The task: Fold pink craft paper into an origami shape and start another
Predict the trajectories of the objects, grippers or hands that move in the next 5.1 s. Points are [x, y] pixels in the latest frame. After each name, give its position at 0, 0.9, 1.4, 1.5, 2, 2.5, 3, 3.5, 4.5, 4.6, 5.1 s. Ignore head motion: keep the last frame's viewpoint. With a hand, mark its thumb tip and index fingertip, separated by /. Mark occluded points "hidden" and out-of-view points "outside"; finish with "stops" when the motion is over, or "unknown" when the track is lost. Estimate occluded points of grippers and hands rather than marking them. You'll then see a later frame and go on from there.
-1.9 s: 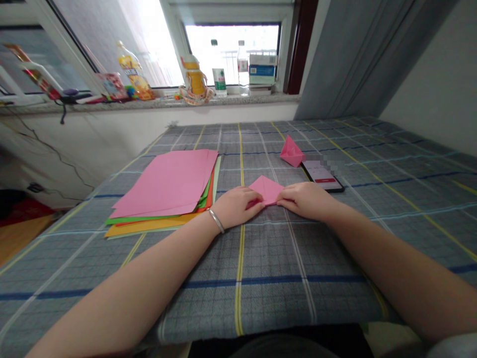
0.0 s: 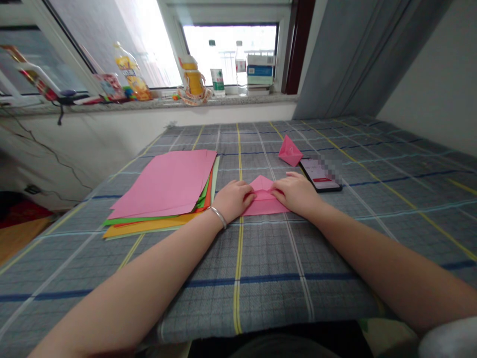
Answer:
left hand: [255, 195]/[252, 197] [257, 197]/[252, 193] [255, 200]/[255, 194] [255, 199]/[255, 193] [252, 191]/[247, 193] [251, 191]/[248, 193] [262, 200]/[265, 188] [264, 210]/[271, 192] [265, 212]/[274, 197] [266, 212]/[274, 197] [265, 212]/[269, 191]
right hand: [272, 191]/[273, 193] [266, 199]/[269, 187] [264, 197]/[262, 195] [263, 196]/[262, 194] [267, 191]/[271, 188] [268, 191]/[273, 189] [269, 190]/[273, 189] [277, 188]/[280, 186] [299, 176]/[294, 177] [295, 179]/[290, 180] [273, 202]/[265, 204]

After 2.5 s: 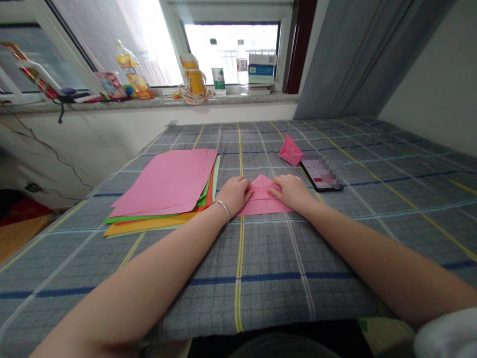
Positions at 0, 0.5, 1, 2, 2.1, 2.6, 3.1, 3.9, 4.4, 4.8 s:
left hand: [252, 191]/[249, 192] [263, 199]/[266, 187] [265, 209]/[272, 191] [266, 211]/[275, 196] [267, 211]/[275, 196] [266, 211]/[270, 190] [266, 209]/[274, 197] [258, 204]/[257, 203] unknown
right hand: [269, 190]/[274, 188] [270, 189]/[274, 188] [278, 187]/[281, 186] [300, 176]/[295, 176] [296, 178]/[291, 179] [274, 201]/[266, 203] [283, 199]/[278, 202] unknown

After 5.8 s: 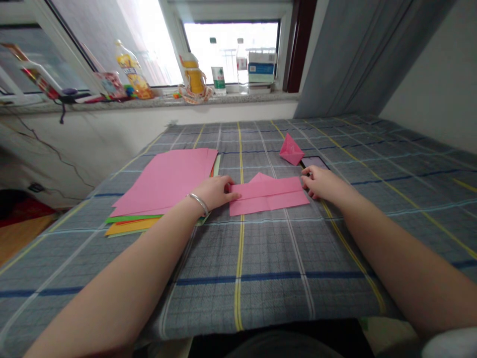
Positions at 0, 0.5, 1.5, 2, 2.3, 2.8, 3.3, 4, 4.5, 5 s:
pink paper sheet with folded peak: [268, 194] [267, 195] [263, 194] [257, 190] [259, 192] [250, 165] [250, 164] [263, 183] [265, 198] [264, 201]
left hand: [239, 195]/[233, 189] [234, 197]/[233, 192] [266, 214]/[270, 196] [271, 217]/[275, 193] [259, 196]/[267, 191] [244, 171]/[244, 168] [244, 167]/[236, 159] [237, 175]/[235, 170] [240, 191]/[238, 184] [245, 196]/[247, 187]
right hand: [302, 180]/[301, 175] [294, 189]/[297, 190] [289, 190]/[290, 186] [280, 194]/[280, 192] [280, 198]/[283, 198] [277, 192]/[275, 175] [276, 181]/[277, 174] [286, 186]/[287, 181] [290, 190]/[287, 188] [287, 191]/[283, 185]

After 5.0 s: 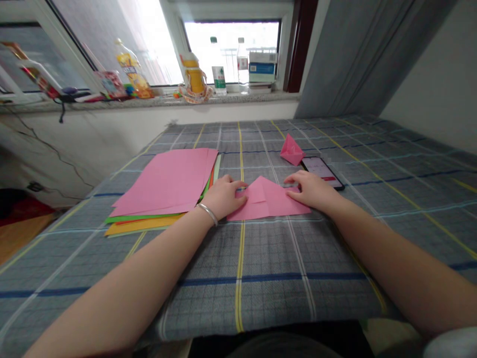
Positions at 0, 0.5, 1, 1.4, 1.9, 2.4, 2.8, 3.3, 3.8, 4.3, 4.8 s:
pink paper sheet with folded peak: [265, 201] [264, 200] [264, 194] [263, 193] [262, 192] stops
left hand: [246, 196]/[248, 187] [263, 218]/[267, 198] [261, 215]/[267, 204] [258, 201]/[252, 202] [253, 195]/[245, 198] [258, 196]/[249, 193] [256, 196]/[249, 192] [255, 197]/[252, 192] [258, 201]/[252, 194] [251, 201]/[244, 192] [238, 202]/[228, 200]
right hand: [288, 191]/[284, 185] [275, 219]/[265, 200] [276, 211]/[270, 210] [274, 196]/[276, 199] [271, 191]/[272, 192] [268, 194]/[270, 190] [262, 194]/[267, 194] stops

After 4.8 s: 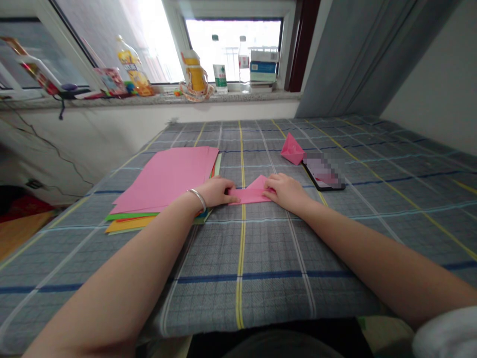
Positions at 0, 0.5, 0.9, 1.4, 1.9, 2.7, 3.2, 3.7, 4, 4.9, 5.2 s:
left hand: [239, 200]/[229, 198] [251, 194]/[254, 182] [261, 197]/[266, 186] [262, 197]/[270, 185] [265, 207]/[278, 196] [270, 213]/[280, 196] [269, 213]/[280, 199] [269, 213]/[280, 199] [269, 213]/[278, 200] [268, 212]/[277, 201] [268, 206]/[276, 201]
right hand: [264, 192]/[266, 192] [264, 192]/[268, 192] [270, 191]/[275, 191] [287, 190]/[289, 191] [286, 189]/[289, 191] [300, 193]/[297, 186] [304, 193]/[299, 188] [281, 197]/[283, 178] [282, 197]/[283, 178] [306, 197]/[296, 184] [290, 183]/[285, 180]

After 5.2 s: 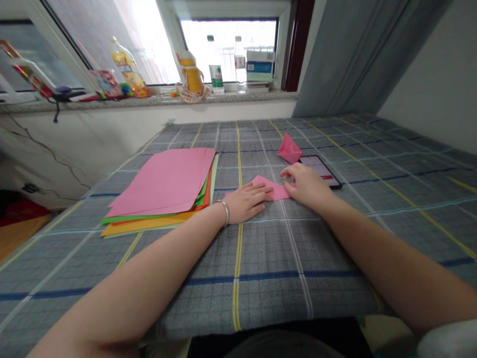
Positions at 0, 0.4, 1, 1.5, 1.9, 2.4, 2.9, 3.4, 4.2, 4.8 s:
left hand: [264, 207]/[272, 201] [260, 200]/[262, 201] [253, 203]/[254, 185] [257, 200]/[252, 187] [249, 204]/[246, 189] [234, 203]/[232, 192] [232, 204]/[229, 195] [225, 205]/[228, 198] [236, 205]/[235, 192] [234, 198]/[230, 198]
right hand: [286, 183]/[281, 180] [268, 198]/[269, 198] [264, 199]/[262, 183] [257, 200]/[259, 185] [260, 200]/[261, 185] [260, 201]/[261, 183] [260, 200]/[261, 183] [261, 201]/[261, 183] [282, 197]/[277, 176] [294, 185]/[285, 179]

